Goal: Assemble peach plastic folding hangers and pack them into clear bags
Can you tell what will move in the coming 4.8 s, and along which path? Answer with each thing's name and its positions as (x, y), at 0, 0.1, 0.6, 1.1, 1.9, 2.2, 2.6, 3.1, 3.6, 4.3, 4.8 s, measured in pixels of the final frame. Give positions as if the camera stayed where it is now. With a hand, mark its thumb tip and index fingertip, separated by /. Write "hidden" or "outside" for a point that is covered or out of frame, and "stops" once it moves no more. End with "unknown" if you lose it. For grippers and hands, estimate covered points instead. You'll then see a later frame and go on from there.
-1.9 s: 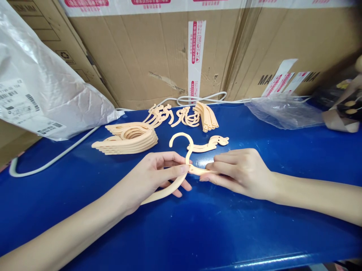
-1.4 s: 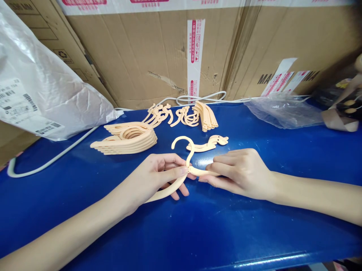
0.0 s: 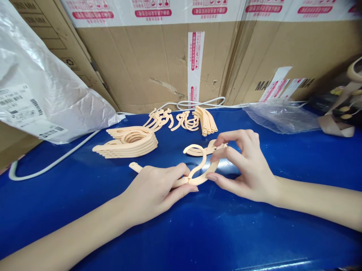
peach folding hanger: (192, 179) (192, 179) (193, 179) (207, 168) (203, 173) (200, 173) (205, 177) (204, 179) (204, 173) (204, 173) (201, 176)
small peach hanger clip: (201, 151) (201, 151) (201, 151) (201, 151) (201, 151) (201, 151) (213, 146) (211, 143) (184, 137) (183, 154) (180, 157)
left hand: (195, 187)/(184, 187) (195, 186)/(184, 186) (196, 189)/(184, 188) (194, 194)/(201, 186) (190, 184)/(193, 184) (193, 174)/(194, 171) (215, 147)/(211, 144) (213, 143)/(210, 148) (177, 141)/(183, 151) (202, 175)/(185, 168) (200, 175)/(183, 169)
right hand: (206, 172)/(214, 164) (209, 172)/(215, 170) (205, 180)/(196, 171) (211, 163)/(211, 167) (205, 164)/(205, 167) (201, 199)/(209, 182) (206, 198)/(209, 195) (207, 201)/(207, 196) (210, 219)/(209, 194) (206, 216)/(210, 194) (203, 207)/(207, 197)

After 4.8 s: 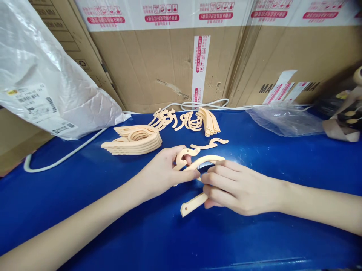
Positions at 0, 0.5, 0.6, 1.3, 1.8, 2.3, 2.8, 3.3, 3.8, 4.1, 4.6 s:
peach folding hanger: (204, 173) (206, 171) (207, 169) (216, 149) (215, 148) (216, 149) (216, 153) (214, 154) stops
small peach hanger clip: (184, 154) (183, 149) (185, 148) (184, 156) (187, 165) (187, 170) (188, 174) (187, 175) (185, 175) (185, 175) (184, 178)
left hand: (202, 173)/(186, 166) (198, 152)/(185, 163) (188, 146)/(185, 161) (188, 158)/(181, 171) (188, 166)/(182, 178) (195, 178)/(178, 180) (194, 178)/(176, 178) (192, 176)/(175, 177) (193, 177)/(174, 179) (192, 177)/(174, 180) (193, 178)/(177, 181)
right hand: (205, 203)/(209, 193) (205, 202)/(205, 191) (206, 198)/(205, 188) (208, 172)/(210, 168) (208, 171)/(206, 166) (208, 174)/(208, 167) (209, 177)/(208, 170) (208, 176)/(207, 174) stops

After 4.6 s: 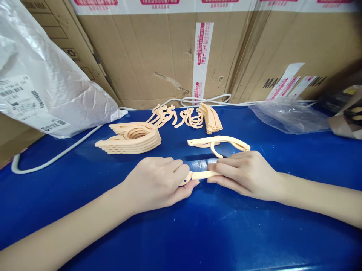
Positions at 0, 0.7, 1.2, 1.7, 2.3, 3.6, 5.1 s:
peach folding hanger: (218, 154) (215, 161) (211, 161) (212, 165) (212, 166) (205, 163) (202, 182)
small peach hanger clip: (186, 179) (180, 179) hidden hidden (192, 190) hidden (188, 161)
left hand: (196, 180)/(178, 183) (195, 179)/(183, 192) (191, 184)/(178, 188) (183, 181)/(191, 181) (188, 167)/(191, 159) (193, 180)/(194, 179) (188, 180)/(193, 180)
right hand: (212, 179)/(211, 174) (223, 151)/(222, 156) (216, 152)/(214, 157) (220, 151)/(206, 150) (217, 152)/(206, 150) (215, 160)/(202, 158) (210, 170)/(202, 166)

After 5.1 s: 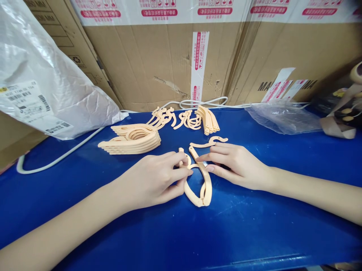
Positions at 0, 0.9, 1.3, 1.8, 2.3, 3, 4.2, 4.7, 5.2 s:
peach folding hanger: (199, 179) (184, 180) (178, 170) (179, 168) (183, 169) (187, 163) (189, 159) stops
small peach hanger clip: (186, 160) (186, 152) (188, 151) (188, 148) (191, 145) stops
small peach hanger clip: (212, 141) (212, 141) (223, 142) (227, 166) (225, 165) (219, 150) (213, 156) (213, 159) (215, 162)
left hand: (185, 177)/(190, 178) (180, 162)/(184, 164) (173, 157)/(182, 159) (173, 153)/(179, 160) (198, 187)/(196, 174) (194, 175)/(189, 177) (192, 167)/(194, 169) (193, 169)/(190, 174) (193, 170)/(191, 175)
right hand: (206, 168)/(199, 165) (210, 159)/(205, 151) (218, 148)/(226, 149) (232, 161)/(231, 163) (228, 168)/(231, 171) (216, 147)/(222, 153) (213, 160)/(206, 160) (213, 162)/(206, 157) (212, 164)/(207, 156)

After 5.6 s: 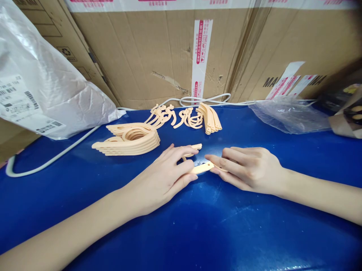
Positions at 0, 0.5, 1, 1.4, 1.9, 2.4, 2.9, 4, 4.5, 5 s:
peach folding hanger: (192, 164) (192, 164) (193, 165) (192, 166) (193, 166) (188, 168) (184, 167) (185, 171) (197, 170) (201, 174)
small peach hanger clip: (196, 148) (196, 149) (195, 148) (194, 148) (193, 147) (190, 146) (185, 142) (184, 140) (188, 145) (190, 159)
small peach hanger clip: (219, 169) (222, 170) (222, 171) (222, 172) (222, 173) (222, 176) (211, 165) hidden (211, 158) (206, 155)
left hand: (196, 175)/(193, 180) (196, 176)/(192, 182) (197, 177)/(189, 184) (197, 178)/(188, 184) (196, 177)/(188, 186) (197, 180)/(186, 178) (185, 161)/(187, 148) (188, 162)/(189, 155) (180, 159)/(195, 156) (183, 170)/(199, 156)
right hand: (215, 169)/(210, 158) (215, 170)/(213, 162) (216, 172)/(212, 165) (212, 179)/(213, 168) (213, 181)/(215, 169) (216, 181)/(216, 176) (223, 176)/(212, 178) (225, 200)/(215, 208) (225, 163)/(217, 174) (219, 159)/(214, 158)

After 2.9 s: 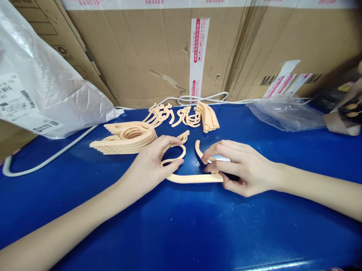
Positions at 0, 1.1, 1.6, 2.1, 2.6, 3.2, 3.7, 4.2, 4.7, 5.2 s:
peach folding hanger: (181, 164) (182, 168) (194, 168) (198, 172) (199, 172) (198, 161) (197, 162) (168, 117) (125, 128) (128, 129)
small peach hanger clip: (182, 139) (181, 137) (185, 142) (187, 156) (186, 161) (183, 152) hidden hidden hidden hidden
small peach hanger clip: (208, 162) hidden (207, 155) (203, 152) (186, 178) (183, 170) (184, 173) hidden hidden hidden
left hand: (182, 158)/(184, 146) (185, 159)/(186, 153) (177, 157)/(192, 154) (180, 168)/(196, 153) (199, 198)/(195, 147) (194, 180)/(194, 143) (194, 180)/(194, 142) (169, 141)/(159, 98) (119, 132)/(119, 108) (123, 138)/(126, 115)
right hand: (220, 173)/(208, 175) (221, 196)/(212, 203) (221, 160)/(214, 170) (216, 156)/(211, 155) (208, 187)/(196, 166) (212, 152)/(218, 161) (212, 156)/(223, 166) (213, 152)/(208, 154) (209, 171)/(197, 162) (209, 172)/(198, 163)

